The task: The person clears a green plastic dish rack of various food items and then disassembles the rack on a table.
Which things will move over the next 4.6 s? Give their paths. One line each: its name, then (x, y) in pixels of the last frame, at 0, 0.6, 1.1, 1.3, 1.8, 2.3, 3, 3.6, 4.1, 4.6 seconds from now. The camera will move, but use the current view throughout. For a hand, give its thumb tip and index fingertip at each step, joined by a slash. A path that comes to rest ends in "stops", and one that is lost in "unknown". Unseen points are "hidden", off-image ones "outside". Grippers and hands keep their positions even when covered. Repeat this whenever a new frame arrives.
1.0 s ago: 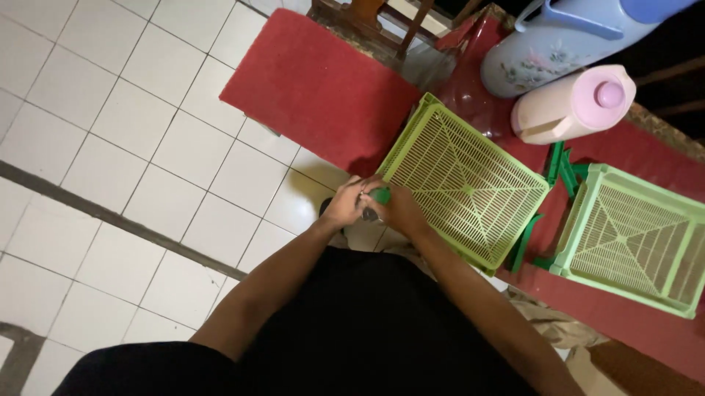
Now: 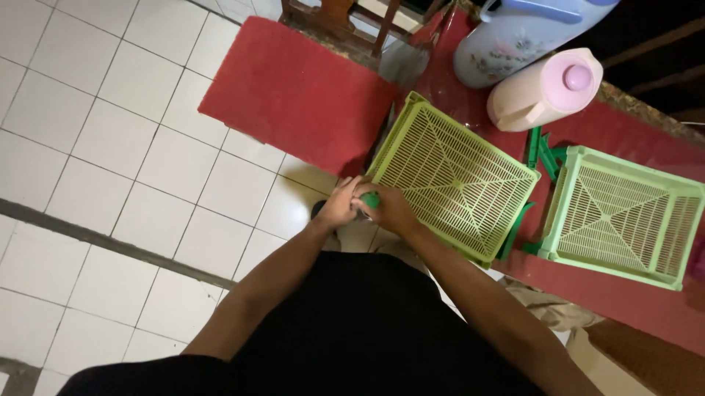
light green plastic rack tray: (456, 183) (459, 184) (461, 183) (456, 181) (454, 184) (461, 196) (472, 210) (527, 286) (567, 369) outside
dark green plastic rack leg: (370, 200) (373, 198) (401, 171) (460, 199) (526, 213) (523, 187) stops
left hand: (360, 201)/(368, 177) (356, 204)/(362, 173) (371, 191)/(374, 168) (372, 188)/(374, 161) (394, 153)/(381, 151) (403, 167)/(396, 173) (391, 160)/(402, 171) (464, 210)/(482, 206) (549, 276)/(554, 255) (550, 351)/(575, 336)
right hand: (354, 202)/(357, 197) (356, 209)/(358, 198) (390, 166)/(393, 161) (457, 184)/(457, 183) (520, 219)/(560, 209) (536, 201)/(562, 184) (569, 217)/(588, 202) (627, 385)/(598, 333) outside outside

